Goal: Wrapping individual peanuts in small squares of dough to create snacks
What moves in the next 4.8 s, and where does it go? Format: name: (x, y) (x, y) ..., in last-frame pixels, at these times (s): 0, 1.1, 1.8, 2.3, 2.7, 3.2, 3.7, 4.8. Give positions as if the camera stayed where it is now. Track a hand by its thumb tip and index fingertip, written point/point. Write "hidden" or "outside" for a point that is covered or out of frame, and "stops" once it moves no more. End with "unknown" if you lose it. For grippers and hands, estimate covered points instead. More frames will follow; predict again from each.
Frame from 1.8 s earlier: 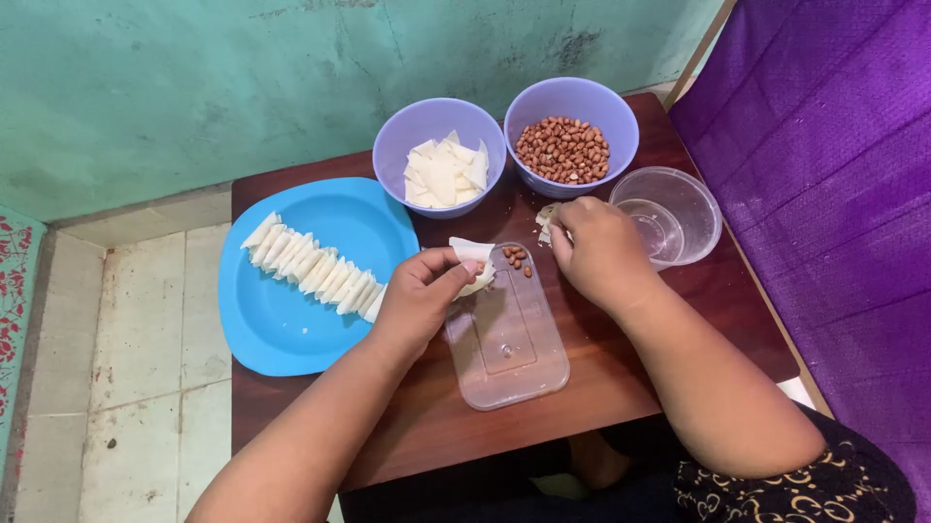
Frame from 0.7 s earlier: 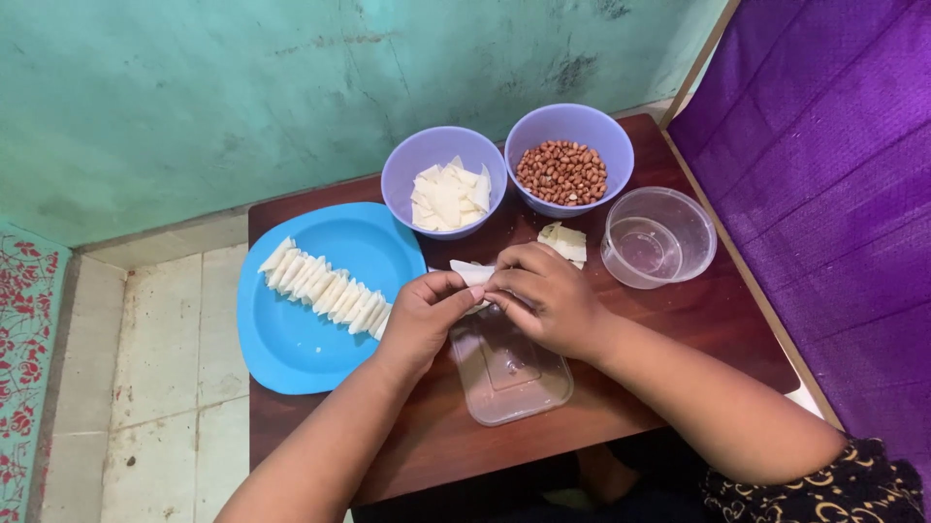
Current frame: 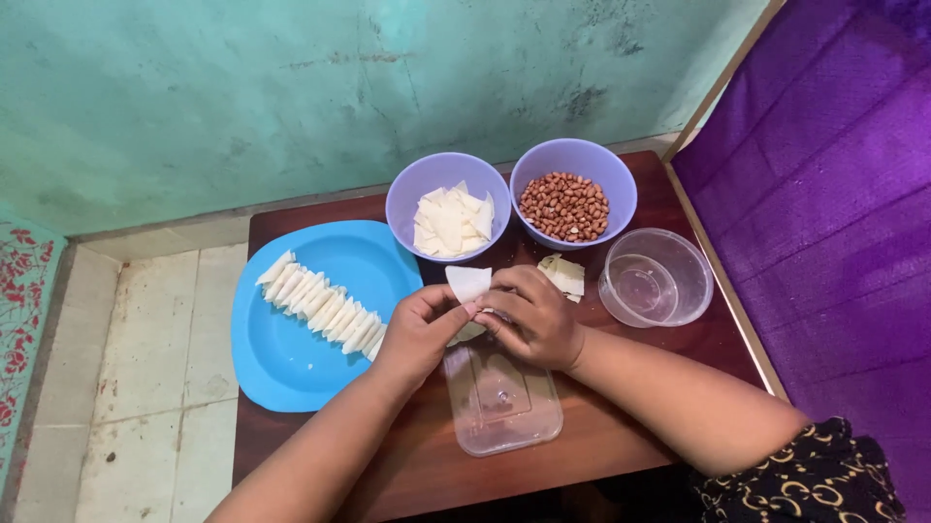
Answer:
left hand: (473, 305)/(475, 305) (468, 315)/(475, 311) (467, 319)/(475, 312) (463, 321)/(473, 314) (464, 321)/(475, 315) (476, 315)/(482, 312) stops

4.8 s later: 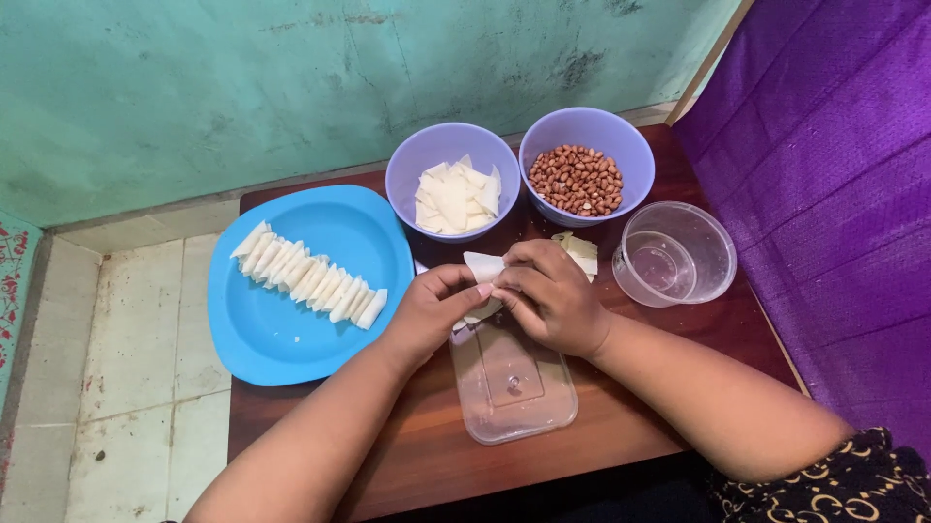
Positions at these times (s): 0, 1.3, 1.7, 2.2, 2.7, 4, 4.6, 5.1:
left hand: (486, 290)/(491, 281) (482, 285)/(487, 279) (486, 288)/(489, 277) (487, 284)/(492, 276) (484, 284)/(489, 276) (486, 287)/(486, 279) (481, 276)/(481, 275) (471, 284)/(468, 283)

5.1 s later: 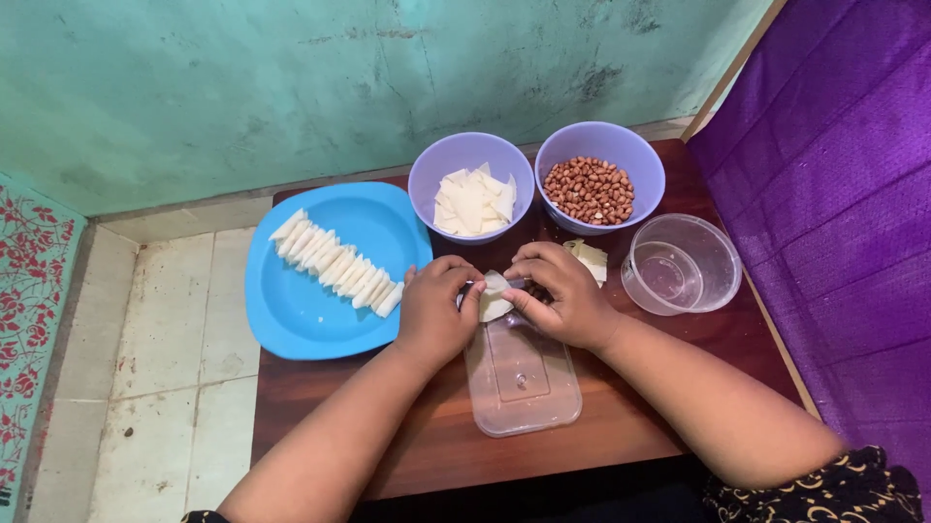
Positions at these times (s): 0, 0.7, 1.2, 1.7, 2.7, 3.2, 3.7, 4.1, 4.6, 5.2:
white dough square: (493, 285) (449, 259) hidden hidden hidden hidden hidden hidden hidden hidden
white dough square: (495, 307) (495, 307) (495, 307) (495, 307) (485, 304) (490, 302) (507, 268) (490, 288) (500, 286) (510, 276)
left hand: (484, 286)/(481, 285) (434, 261)/(431, 254) (373, 278)/(373, 281) (361, 297)/(360, 296) (479, 319)/(474, 280) (474, 316)/(474, 291) (471, 299)/(472, 289) (487, 297)/(492, 302) (494, 301)/(496, 297) (500, 300)/(505, 291)
right hand: (506, 292)/(510, 277) (505, 288)/(507, 274) (504, 289)/(506, 277) (503, 288)/(505, 278) (502, 315)/(507, 302) (500, 304)/(504, 298) (521, 272)/(523, 271) (515, 288)/(508, 267) (517, 285)/(518, 286) (514, 293)/(516, 286)

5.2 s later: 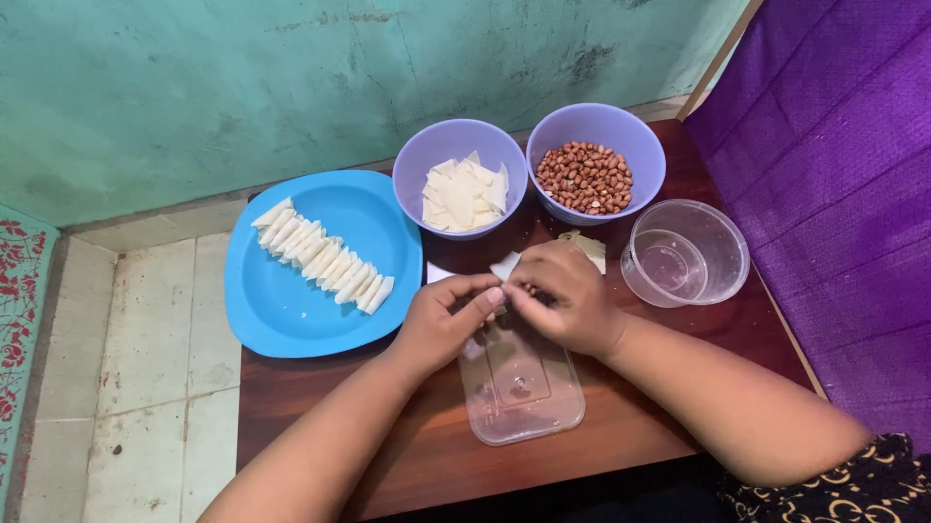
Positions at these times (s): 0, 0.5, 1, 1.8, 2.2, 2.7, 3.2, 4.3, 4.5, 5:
white dough square: (505, 269) (484, 309) (482, 313) (483, 277) stops
left hand: (495, 295)/(500, 285) (499, 336)/(506, 291) (495, 344)/(509, 306) (478, 285)/(484, 269) (481, 292)/(485, 277) (482, 294)/(488, 277) (480, 285)/(481, 272) (491, 287)/(493, 271) (491, 288)/(493, 273) (493, 299)/(493, 275)
right hand: (510, 287)/(512, 279) (516, 290)/(500, 273) (500, 309)/(500, 299) (539, 270)/(534, 264) (528, 282)/(529, 273) (524, 290)/(528, 281) (515, 284)/(518, 274) (505, 303)/(507, 295) (504, 298)/(504, 291) (501, 297)/(501, 289)

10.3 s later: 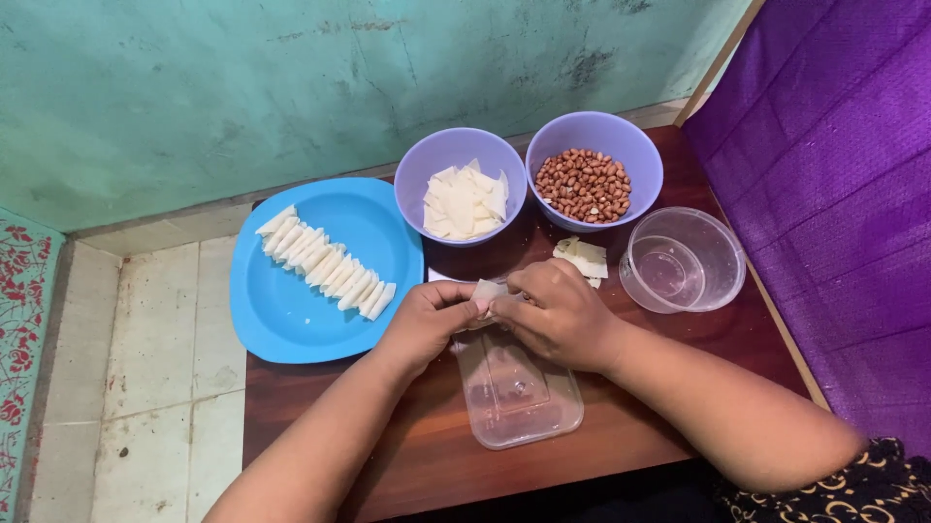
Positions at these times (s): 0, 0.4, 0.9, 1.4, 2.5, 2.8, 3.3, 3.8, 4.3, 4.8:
right hand: (499, 312)/(495, 304) (498, 311)/(492, 298) (505, 306)/(507, 295) (496, 318)/(496, 286) (500, 308)/(502, 296) (503, 309)/(503, 294) (503, 310)/(505, 294) (507, 302)/(507, 285) (503, 309)/(503, 295) (495, 308)/(499, 290)

